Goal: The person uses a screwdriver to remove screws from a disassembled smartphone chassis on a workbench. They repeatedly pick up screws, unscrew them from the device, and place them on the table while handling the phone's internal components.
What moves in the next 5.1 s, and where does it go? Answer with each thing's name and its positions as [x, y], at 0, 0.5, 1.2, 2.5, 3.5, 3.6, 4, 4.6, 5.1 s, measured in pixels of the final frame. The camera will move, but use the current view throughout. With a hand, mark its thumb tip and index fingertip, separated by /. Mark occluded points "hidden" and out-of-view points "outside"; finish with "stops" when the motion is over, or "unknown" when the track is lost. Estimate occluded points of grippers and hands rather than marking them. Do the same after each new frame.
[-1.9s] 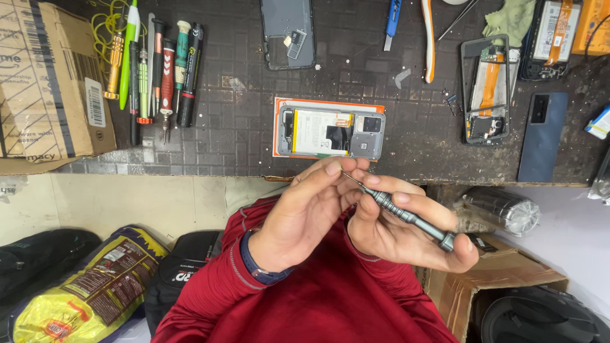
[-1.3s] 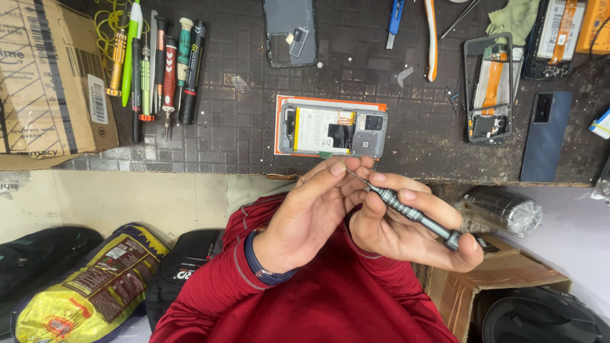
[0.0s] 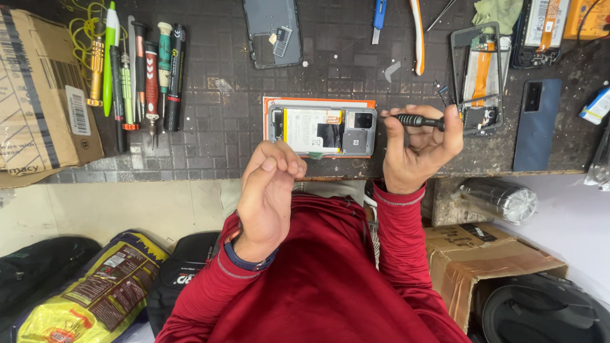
gray metal precision screwdriver: [416, 121] [414, 118] [411, 118] [409, 119] [428, 121] [427, 122] [432, 121] [469, 120] [429, 179]
left hand: [270, 162]/[278, 170] [266, 163]/[274, 171] [269, 167]/[276, 170] [330, 160]/[310, 100] [271, 12]/[259, 6] [270, 13]/[260, 13] [264, 2]/[246, 5] [285, 98]/[302, 116] [304, 151]/[319, 171]
right hand: [389, 118]/[453, 109] [388, 116]/[447, 104] [391, 121]/[439, 104] [396, 122]/[433, 106] [407, 123]/[463, 113] [406, 123]/[463, 114] [412, 121]/[470, 114] [457, 117]/[516, 115] [394, 178]/[497, 175]

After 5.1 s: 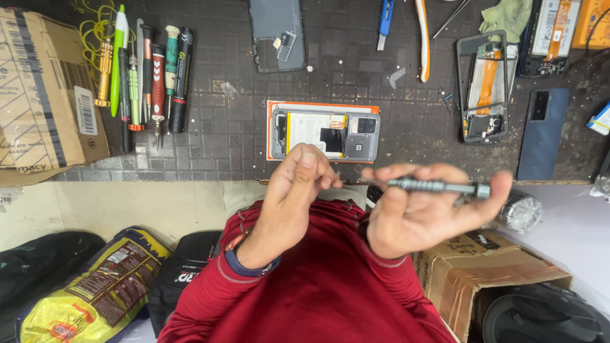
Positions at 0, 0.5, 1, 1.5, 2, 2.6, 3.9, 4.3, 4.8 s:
gray metal precision screwdriver: [431, 186] [407, 199] [404, 203] [407, 210] [431, 145] [416, 145] [411, 139] [405, 142] [402, 142]
left hand: [307, 155]/[321, 175] [326, 166]/[340, 181] [326, 164]/[343, 176] [319, 162]/[341, 179] [313, 168]/[327, 149] [310, 158]/[311, 142] [323, 156]/[315, 133] stops
right hand: [396, 184]/[500, 184] [369, 188]/[480, 209] [366, 189]/[474, 217] [367, 196]/[479, 227] [405, 136]/[481, 144] [393, 137]/[455, 141] [423, 158]/[442, 125] [412, 173]/[431, 136] [389, 139]/[428, 138]

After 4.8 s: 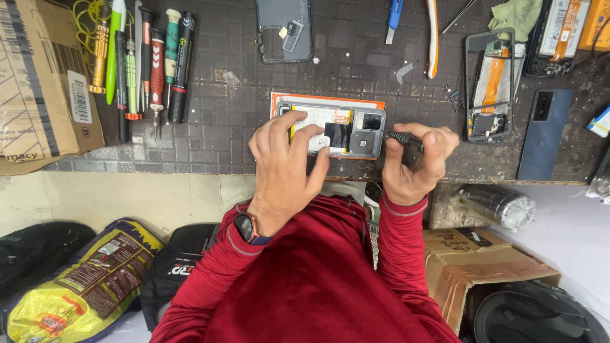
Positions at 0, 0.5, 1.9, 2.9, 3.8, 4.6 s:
gray metal precision screwdriver: [405, 139] [413, 136] [423, 132] [451, 240] [438, 234] [440, 227]
left hand: [324, 152]/[318, 129] [307, 51]/[294, 36] outside/[278, 4] [346, 224]/[346, 208] [350, 217]/[343, 211] [347, 237]/[347, 171]
right hand: [392, 135]/[433, 135] [397, 136]/[448, 131] [408, 132]/[469, 126] [561, 247]/[435, 220] [389, 237]/[504, 254] [395, 223]/[528, 244]

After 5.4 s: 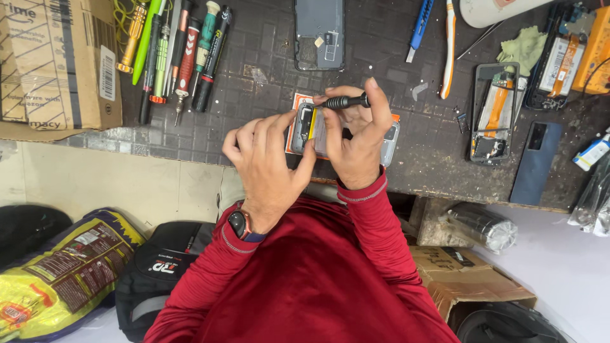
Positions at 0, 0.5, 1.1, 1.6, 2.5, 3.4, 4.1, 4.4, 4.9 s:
gray metal precision screwdriver: [342, 102] [338, 102] [321, 98] [322, 96] [319, 98] [452, 136] [446, 129] stops
left hand: [311, 142]/[290, 112] [311, 142]/[291, 113] [308, 140]/[289, 112] [306, 139]/[288, 112] [306, 140]/[289, 113] [293, 108]/[286, 85] [325, 76]/[321, 74] [325, 76]/[318, 73] [310, 46]/[304, 45]
right hand: [328, 111]/[370, 81] [324, 111]/[361, 83] [332, 125]/[331, 70] [331, 119]/[329, 70] [314, 110]/[329, 75] [439, 131]/[504, 135] [437, 128]/[490, 123] stops

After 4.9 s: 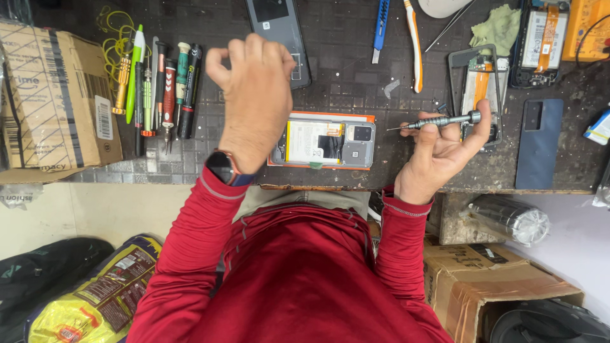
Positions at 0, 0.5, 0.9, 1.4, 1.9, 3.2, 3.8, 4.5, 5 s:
gray metal precision screwdriver: [440, 121] [440, 120] [439, 121] [439, 120] [440, 120] [443, 121] [456, 146] [407, 203] [395, 212]
left hand: [288, 63]/[284, 63] [297, 88]/[298, 86] [293, 93]/[294, 91] [294, 85]/[295, 84] [288, 74]/[289, 78] [282, 65]/[283, 59] [307, 168]/[323, 164] [309, 179]/[329, 207] [310, 180]/[330, 203]
right hand: [431, 121]/[484, 109] [430, 119]/[483, 108] [428, 120]/[481, 108] [430, 120]/[482, 108] [430, 120]/[482, 108] [436, 120]/[486, 109] [441, 148]/[507, 137] [368, 204]/[490, 202] [357, 204]/[472, 229]

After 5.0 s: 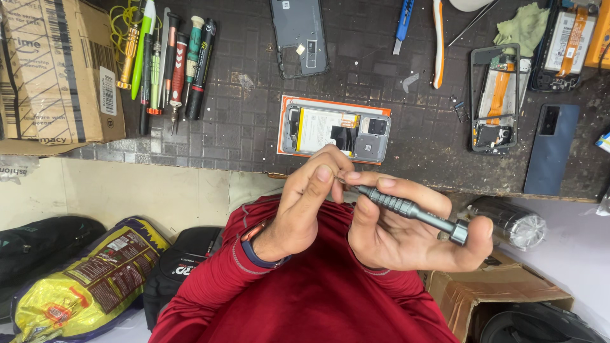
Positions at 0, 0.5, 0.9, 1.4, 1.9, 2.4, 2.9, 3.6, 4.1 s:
gray metal precision screwdriver: [408, 210] [407, 204] [412, 193] [406, 174] [321, 126] [313, 129] [294, 130] [296, 130] [292, 133]
left hand: [321, 171]/[337, 196] [323, 170]/[334, 196] [326, 167]/[341, 193] [244, 161]/[309, 157] [306, 156]/[281, 121] [306, 154]/[284, 121] [308, 154]/[280, 121] [303, 152]/[280, 121] [299, 155]/[278, 121]
right hand: [368, 198]/[487, 231] [366, 194]/[480, 221] [369, 187]/[489, 196] [366, 174]/[479, 169] [311, 134]/[340, 104] [303, 138]/[323, 110] [305, 154]/[293, 113] [302, 137]/[299, 111] [290, 140]/[295, 118]

